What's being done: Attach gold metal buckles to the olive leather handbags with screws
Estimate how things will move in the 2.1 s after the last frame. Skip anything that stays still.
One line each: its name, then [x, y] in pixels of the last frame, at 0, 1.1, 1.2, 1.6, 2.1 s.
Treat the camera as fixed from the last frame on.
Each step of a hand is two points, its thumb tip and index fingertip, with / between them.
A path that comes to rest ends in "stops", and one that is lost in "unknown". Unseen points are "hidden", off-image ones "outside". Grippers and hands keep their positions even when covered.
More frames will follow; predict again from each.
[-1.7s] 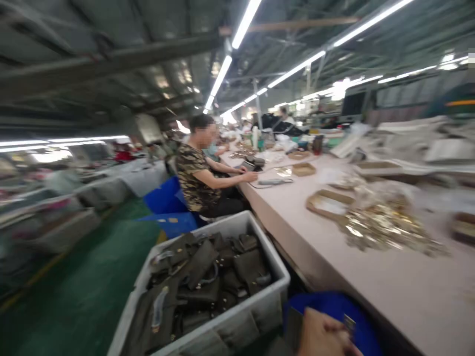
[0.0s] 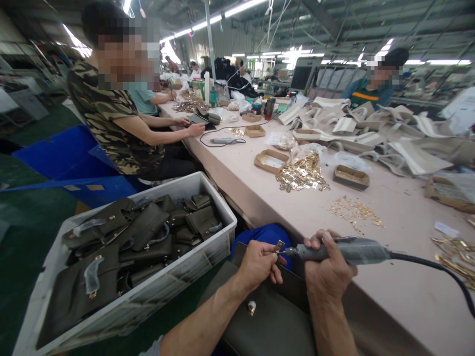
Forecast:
grey corded electric screwdriver: [341, 251] [319, 243] [317, 242] [301, 236] [379, 251]

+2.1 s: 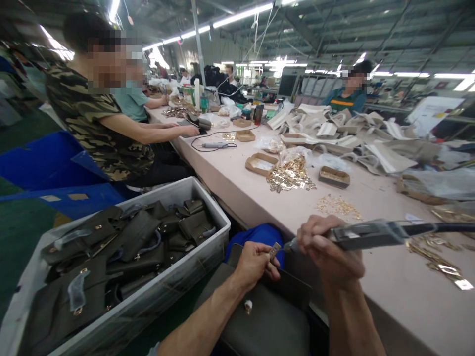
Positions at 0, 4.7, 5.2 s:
olive leather handbag: hidden [184, 223] [209, 238]
left hand: [279, 256]/[281, 262] [156, 218]/[158, 220] unknown

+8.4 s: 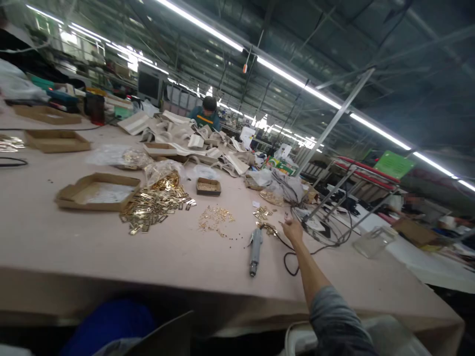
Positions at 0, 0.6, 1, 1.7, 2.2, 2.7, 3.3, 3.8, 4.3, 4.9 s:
right hand: [282, 221]/[283, 224] [287, 222]/[289, 226] [220, 271]/[210, 274] [208, 276]/[205, 271] outside outside outside outside outside outside

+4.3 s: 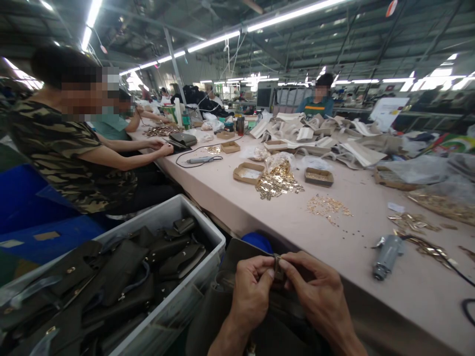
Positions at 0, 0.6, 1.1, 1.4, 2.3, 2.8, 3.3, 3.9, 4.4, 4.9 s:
olive leather handbag: [256, 316] [253, 318] [254, 317] [255, 317] [261, 316] [267, 328] [269, 336] [267, 333] stops
gold metal buckle: [277, 262] [273, 260] [274, 267] [273, 269] [267, 276] [272, 271] [274, 270] [268, 265] [267, 266] [265, 271]
left hand: [281, 270]/[288, 263] [283, 271]/[288, 269] [281, 273]/[286, 284] [274, 273]/[280, 290] [270, 274]/[267, 272] [272, 273]/[274, 271] [269, 277]/[281, 269] [267, 270]/[274, 263] [265, 268]/[271, 262] [262, 265]/[273, 262]
right hand: [281, 263]/[279, 260] [276, 261]/[275, 258] [276, 264]/[279, 263] [276, 266]/[279, 264] [280, 276]/[265, 268] [273, 274]/[270, 286] [269, 282]/[272, 292] [271, 275]/[271, 272] [271, 271]/[266, 265] [268, 271]/[268, 273]

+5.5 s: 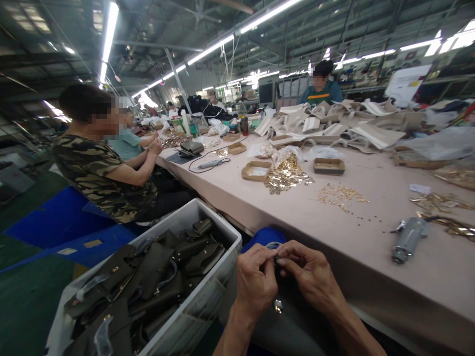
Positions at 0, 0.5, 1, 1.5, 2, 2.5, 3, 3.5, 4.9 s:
left hand: [271, 256]/[285, 256] [271, 256]/[282, 254] [276, 258]/[280, 253] [273, 257]/[280, 250] [274, 258]/[281, 252] [274, 259]/[284, 256] [274, 263]/[283, 263] [275, 262]/[279, 262] [278, 271]/[283, 265]
right hand: [279, 260]/[279, 259] [278, 256]/[277, 256] [279, 256]/[277, 255] [280, 255]/[278, 256] [282, 256]/[281, 260] [282, 257]/[281, 264] [284, 259]/[281, 256] [279, 259]/[278, 258] [287, 267]/[284, 263]

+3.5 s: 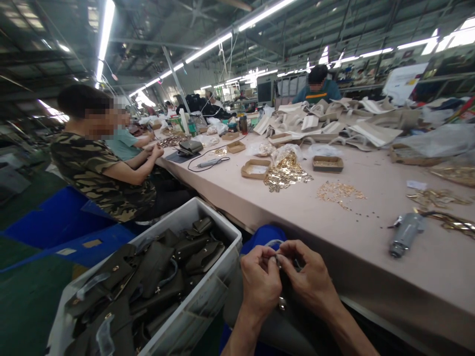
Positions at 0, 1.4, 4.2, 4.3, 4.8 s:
olive leather handbag: [281, 309] [284, 311] [279, 286] [283, 306] [287, 315]
left hand: [276, 258]/[280, 257] [279, 267]/[283, 260] [280, 263]/[282, 276] [280, 262]/[285, 274] [280, 261]/[286, 271]
right hand: [279, 255]/[278, 253] [287, 263]/[284, 259] [286, 260]/[288, 268] [288, 258]/[289, 269] [289, 271]/[289, 270]

